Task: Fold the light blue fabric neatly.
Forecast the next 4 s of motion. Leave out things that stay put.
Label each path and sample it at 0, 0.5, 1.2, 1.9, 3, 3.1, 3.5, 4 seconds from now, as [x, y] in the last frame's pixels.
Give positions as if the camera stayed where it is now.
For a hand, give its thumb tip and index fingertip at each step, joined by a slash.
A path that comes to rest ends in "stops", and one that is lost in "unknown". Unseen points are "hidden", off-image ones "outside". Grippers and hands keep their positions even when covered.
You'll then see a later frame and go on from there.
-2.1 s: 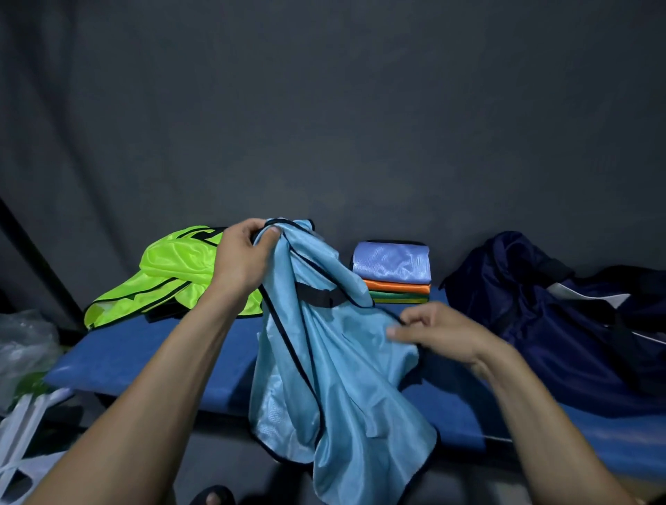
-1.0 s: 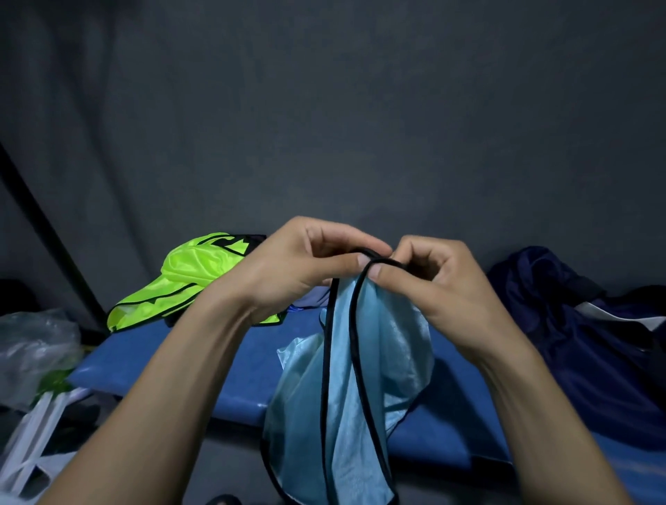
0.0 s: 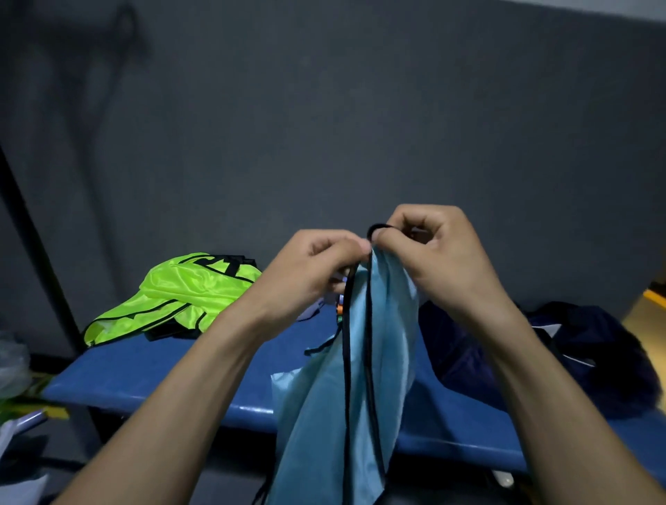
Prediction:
light blue bib with black trim: [349, 380] [388, 387] [370, 390] [313, 386] [300, 380] [301, 381] [315, 389] [323, 380]
left hand: [366, 251]/[366, 275] [399, 150]/[384, 171] [281, 371]/[261, 373] [221, 243]/[214, 247] [197, 233]/[202, 227] [196, 233]/[193, 235] [204, 259]/[208, 267] [197, 243]/[197, 263]
right hand: [379, 234]/[393, 254] [413, 144]/[426, 165] [429, 205]/[427, 210] [453, 274]/[452, 269] [438, 283]/[439, 280] [440, 281]/[441, 276] [449, 275]/[446, 272] [464, 265]/[440, 271]

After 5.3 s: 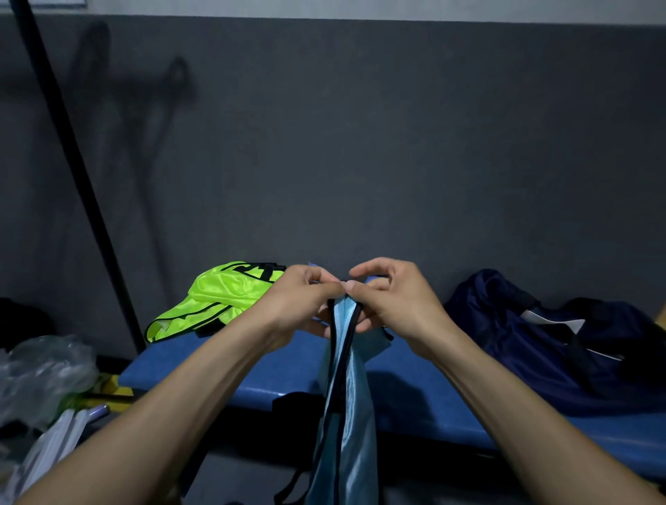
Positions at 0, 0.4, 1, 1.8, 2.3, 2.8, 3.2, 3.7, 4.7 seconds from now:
light blue bib with black trim: [347, 411] [351, 404] [403, 390] [362, 392] [365, 388] [380, 385] [371, 389] [369, 396] [364, 399]
left hand: [347, 288]/[344, 294] [340, 291]/[364, 289] [384, 334]/[369, 305] [366, 350]/[331, 355] [343, 320]/[315, 304] [323, 304]/[344, 308] [327, 304]/[365, 297] [380, 311]/[360, 321] [327, 339]/[313, 333]
right hand: [344, 283]/[351, 278] [353, 300]/[359, 278] [405, 263]/[373, 246] [408, 269]/[392, 262] [411, 264]/[396, 263] [410, 268]/[405, 272] [400, 269]/[400, 276] [404, 276]/[399, 279] [405, 276]/[402, 279]

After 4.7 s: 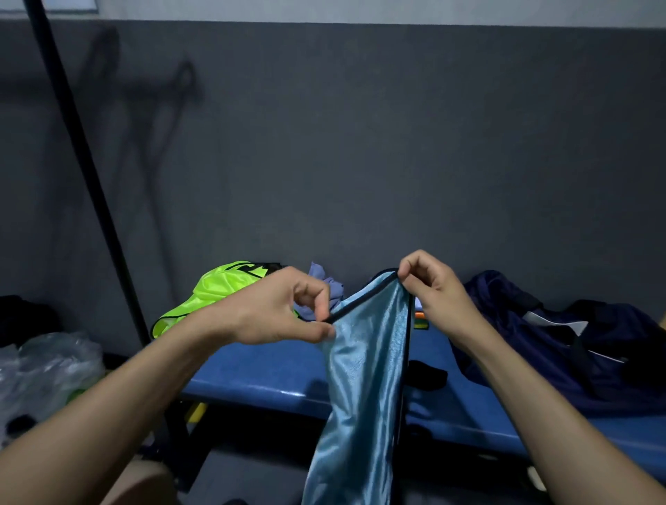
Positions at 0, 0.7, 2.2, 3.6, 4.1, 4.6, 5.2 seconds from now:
light blue bib with black trim: [364, 396] [372, 386] [368, 395] [369, 382] [357, 376] [335, 369] [374, 381]
left hand: [329, 336]/[315, 330] [325, 338]/[308, 333] [335, 315]/[339, 295] [313, 345]/[290, 331] [305, 308]/[309, 284] [311, 224]/[302, 223] [419, 233]/[389, 253]
right hand: [406, 276]/[403, 279] [404, 278]/[403, 274] [407, 268]/[402, 263] [394, 266]/[390, 262] [403, 262]/[402, 254] [409, 246]/[407, 238] [477, 264]/[473, 254]

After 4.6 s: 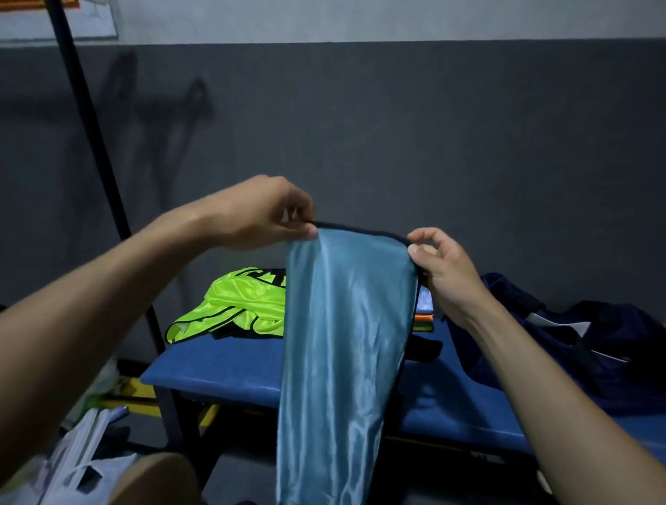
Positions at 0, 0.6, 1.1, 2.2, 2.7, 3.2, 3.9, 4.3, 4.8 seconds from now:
light blue bib with black trim: [341, 364] [377, 373] [406, 272] [329, 367] [325, 360] [330, 358] [328, 356] [331, 354] [338, 350]
left hand: [317, 230]/[308, 229] [414, 236]/[388, 254] [301, 211]/[302, 226] [330, 339]/[329, 336] [454, 389]/[448, 361] [447, 383]/[443, 373] [461, 384]/[445, 375] [438, 371]/[439, 360] [436, 330]/[439, 325]
right hand: [409, 249]/[407, 241] [472, 264]/[468, 256] [352, 178]/[344, 170] [375, 322]/[371, 319] [475, 366]/[479, 366] [477, 386]/[475, 376] [463, 379]/[458, 366] [472, 342]/[466, 333] [475, 370]/[468, 368]

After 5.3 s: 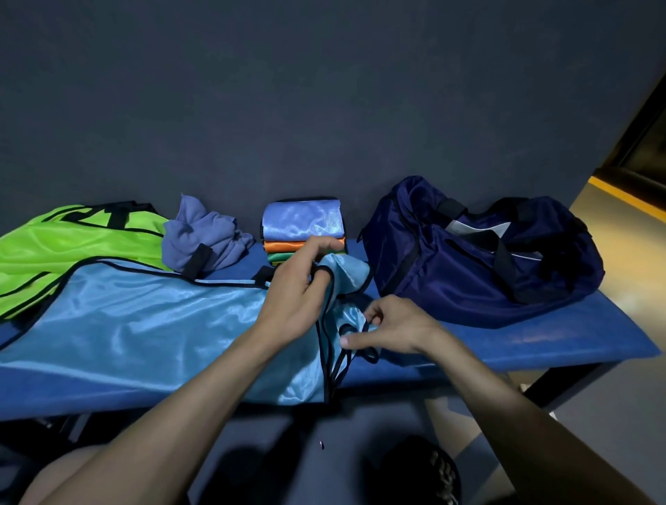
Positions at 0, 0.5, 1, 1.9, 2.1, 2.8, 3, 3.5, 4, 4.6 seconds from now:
light blue bib with black trim: [193, 333] [193, 335] [198, 334] [199, 335] [200, 336] [204, 338] [204, 336] [202, 332] [204, 332] [215, 336]
left hand: [319, 271]/[343, 248] [318, 266]/[338, 251] [309, 260]/[328, 248] [298, 252]/[311, 231] [371, 298]/[377, 262] [379, 273]/[383, 248] [376, 278]/[372, 275] [375, 263]/[373, 259] [377, 266]/[385, 250] [402, 267]/[404, 245]
right hand: [340, 343]/[369, 330] [386, 296]/[375, 286] [386, 286]/[364, 279] [371, 279]/[364, 268] [373, 269]/[362, 260] [369, 273]/[365, 257] [374, 286]/[365, 256] [383, 273]/[365, 251] [378, 283]/[370, 238] [397, 256]/[405, 246]

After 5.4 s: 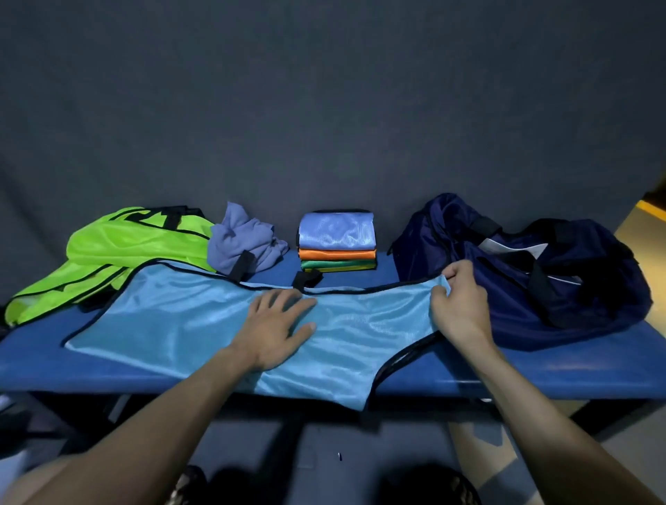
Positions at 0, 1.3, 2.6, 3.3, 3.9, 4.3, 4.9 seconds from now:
light blue bib with black trim: [260, 338] [270, 341] [269, 340] [266, 331] [274, 329] [293, 337] [270, 337]
left hand: [315, 323]/[314, 301] [311, 310]/[317, 303] [194, 280]/[199, 275] [183, 262]/[171, 244] [340, 334]/[348, 305] [390, 353]/[398, 316] [238, 316]/[236, 298]
right hand: [443, 287]/[443, 277] [443, 284]/[446, 272] [409, 266]/[411, 256] [416, 263]/[417, 251] [454, 279]/[457, 266] [459, 251]/[461, 238] [321, 233]/[324, 216]

